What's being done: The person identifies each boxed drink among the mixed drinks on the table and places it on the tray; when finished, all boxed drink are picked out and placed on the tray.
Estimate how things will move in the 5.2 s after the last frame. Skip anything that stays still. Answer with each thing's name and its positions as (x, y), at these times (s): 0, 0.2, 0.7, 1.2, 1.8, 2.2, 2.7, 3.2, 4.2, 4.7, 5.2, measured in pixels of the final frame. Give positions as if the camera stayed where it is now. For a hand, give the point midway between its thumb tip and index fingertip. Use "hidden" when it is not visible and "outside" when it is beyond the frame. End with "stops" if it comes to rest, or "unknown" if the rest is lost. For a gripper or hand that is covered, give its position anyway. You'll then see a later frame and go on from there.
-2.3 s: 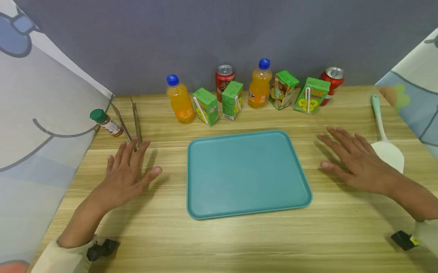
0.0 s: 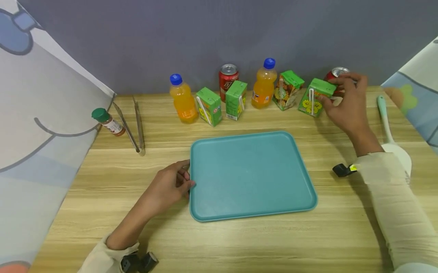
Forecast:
green drink carton with yellow flowers: (316, 97) (317, 97) (318, 98) (318, 100) (300, 154) (299, 172) (304, 178) stops
right hand: (330, 86) (331, 87) (329, 88) (329, 90) (308, 146) (306, 168) (312, 174) (313, 171) (316, 103) (315, 74) (301, 71)

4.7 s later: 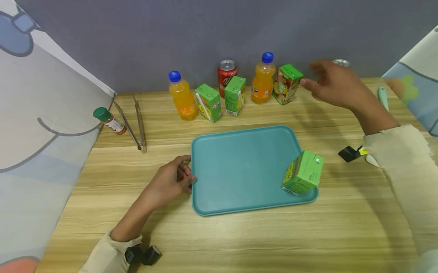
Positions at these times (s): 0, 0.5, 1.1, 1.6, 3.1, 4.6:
green drink carton with brown picture: (287, 84) (287, 84) (286, 84) (288, 85) (263, 138) (260, 165)
right hand: (313, 68) (300, 65) (295, 70) (299, 71) (272, 135) (260, 160)

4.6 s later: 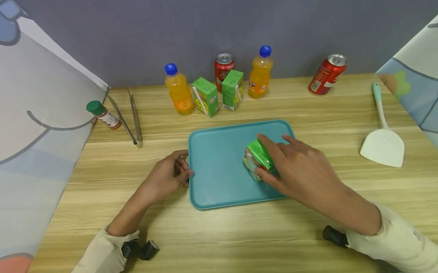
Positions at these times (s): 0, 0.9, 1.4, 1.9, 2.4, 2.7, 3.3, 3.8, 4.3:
green drink carton with brown picture: (259, 159) (265, 165) (266, 165) (266, 166) stops
right hand: (259, 154) (267, 161) (267, 161) (268, 162) (268, 164) (269, 163) (278, 149) (281, 90) (255, 61)

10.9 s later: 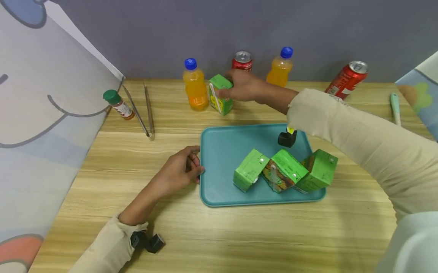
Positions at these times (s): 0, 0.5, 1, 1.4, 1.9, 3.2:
green drink carton with yellow flowers: (221, 95) (222, 95) (223, 105) (215, 127) (208, 146) (212, 163)
right hand: (218, 83) (221, 88) (223, 97) (218, 121) (212, 144) (214, 161)

